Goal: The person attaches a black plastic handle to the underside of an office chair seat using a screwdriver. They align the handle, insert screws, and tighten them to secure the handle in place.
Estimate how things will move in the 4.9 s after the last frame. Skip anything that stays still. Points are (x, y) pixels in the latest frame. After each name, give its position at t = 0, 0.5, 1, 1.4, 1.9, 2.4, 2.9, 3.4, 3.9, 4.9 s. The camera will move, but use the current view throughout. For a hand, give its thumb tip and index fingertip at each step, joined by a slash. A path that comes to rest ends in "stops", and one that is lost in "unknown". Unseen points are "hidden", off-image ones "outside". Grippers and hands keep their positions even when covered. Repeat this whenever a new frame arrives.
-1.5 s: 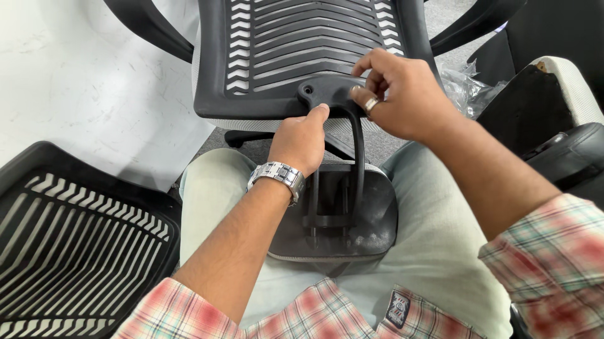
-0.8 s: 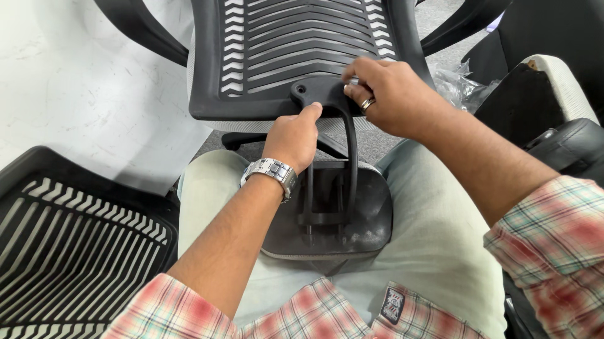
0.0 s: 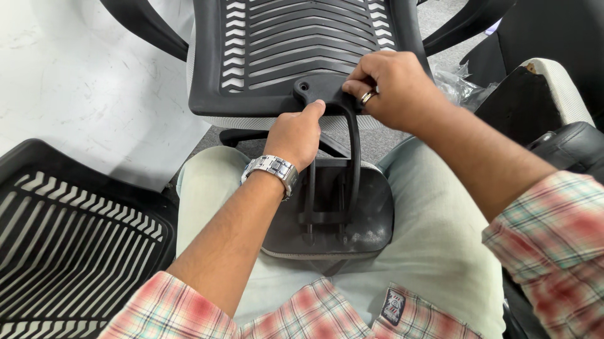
left hand: (320, 101)/(318, 140) (319, 102)/(316, 142) (320, 101)/(316, 140) (320, 102)/(318, 140) (319, 102)/(317, 141) (319, 103)/(316, 142) (319, 102)/(316, 141) (322, 101)/(317, 140) (317, 100)/(312, 140) (291, 93)/(293, 110)
right hand: (345, 89)/(358, 84) (352, 90)/(356, 88) (350, 89)/(350, 84) (352, 89)/(355, 77) (351, 89)/(345, 82) (350, 87)/(349, 73) (350, 85)/(353, 88) (349, 82)/(347, 84) (348, 85)/(357, 89) (350, 76)/(359, 75)

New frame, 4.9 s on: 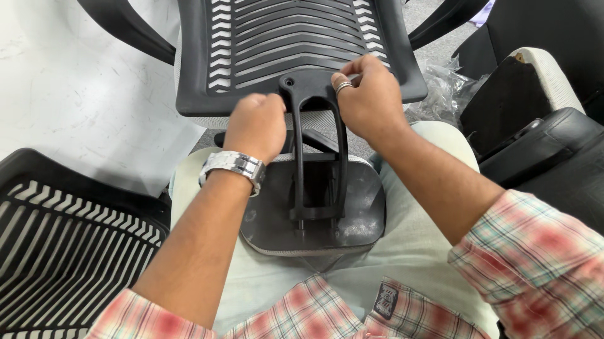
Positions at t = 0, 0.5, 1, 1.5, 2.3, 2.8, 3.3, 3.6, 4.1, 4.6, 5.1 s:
small brass screw: hidden (287, 58) (297, 71) hidden hidden hidden hidden hidden (288, 80) (291, 78) hidden
left hand: (276, 95)/(280, 112) (273, 42)/(285, 36) (277, 87)/(286, 109) (294, 90)/(311, 105) (299, 91)/(315, 105) (298, 90)/(318, 104) (296, 90)/(317, 103) (298, 93)/(322, 108) (297, 95)/(317, 114) stops
right hand: (334, 76)/(343, 75) (283, 64)/(285, 55) (307, 74)/(315, 69) (289, 80)/(301, 78) (292, 75)/(298, 74) (293, 76)/(294, 75) (287, 77)/(293, 72) (285, 75)/(301, 76) (291, 84)/(292, 73) (286, 93)/(296, 66) (282, 81)/(295, 78)

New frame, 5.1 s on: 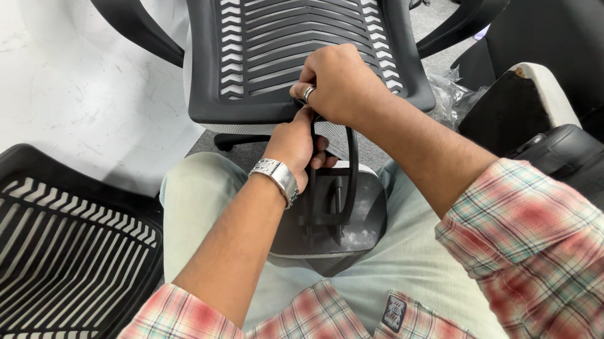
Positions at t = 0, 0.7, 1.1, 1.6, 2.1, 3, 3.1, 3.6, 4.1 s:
left hand: (310, 106)/(327, 124) (310, 102)/(322, 114) (312, 103)/(326, 118) (306, 104)/(315, 116) (303, 106)/(315, 118) (302, 103)/(314, 119) (297, 96)/(316, 116) (288, 87)/(313, 99) (289, 85)/(316, 110)
right hand: (294, 90)/(307, 87) (293, 84)/(316, 80) (288, 75)/(317, 85) (303, 92)/(306, 81) (289, 77)/(312, 87) (297, 91)/(310, 85) (294, 90)/(316, 89) (302, 95)/(309, 90) (304, 102)/(312, 91)

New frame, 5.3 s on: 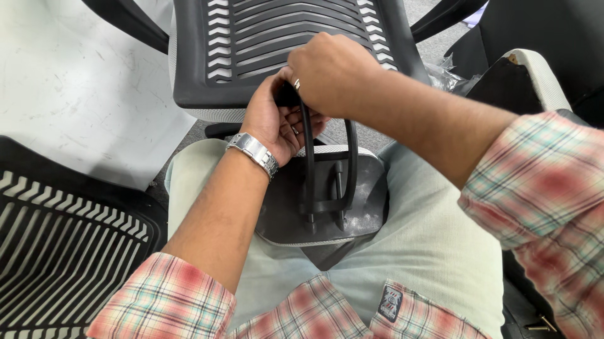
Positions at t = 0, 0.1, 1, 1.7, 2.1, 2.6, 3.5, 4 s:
left hand: (284, 65)/(308, 87) (279, 66)/(307, 87) (279, 70)/(310, 95) (279, 65)/(315, 95) (278, 65)/(312, 95) (285, 66)/(317, 94) (280, 70)/(315, 92) (282, 81)/(328, 89)
right hand: (292, 79)/(301, 83) (288, 68)/(312, 84) (285, 70)/(316, 75) (292, 71)/(314, 61) (286, 67)/(312, 84) (303, 79)/(309, 79) (301, 74)/(310, 67) (302, 79)/(320, 87)

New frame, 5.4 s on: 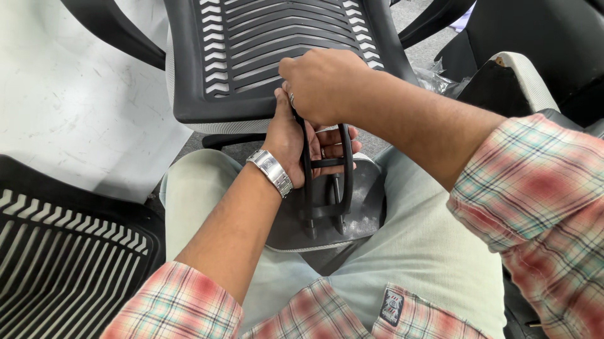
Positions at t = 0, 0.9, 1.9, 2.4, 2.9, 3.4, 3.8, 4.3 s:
left hand: (275, 82)/(349, 112) (269, 75)/(333, 118) (285, 77)/(348, 119) (265, 80)/(343, 112) (266, 77)/(343, 113) (263, 78)/(344, 112) (273, 73)/(347, 122) (267, 78)/(342, 115)
right hand: (294, 97)/(299, 83) (286, 96)/(302, 96) (292, 92)/(302, 92) (300, 93)/(314, 90) (307, 106)/(304, 93) (288, 89)/(300, 82) (274, 86)/(295, 88) (275, 90)/(295, 92)

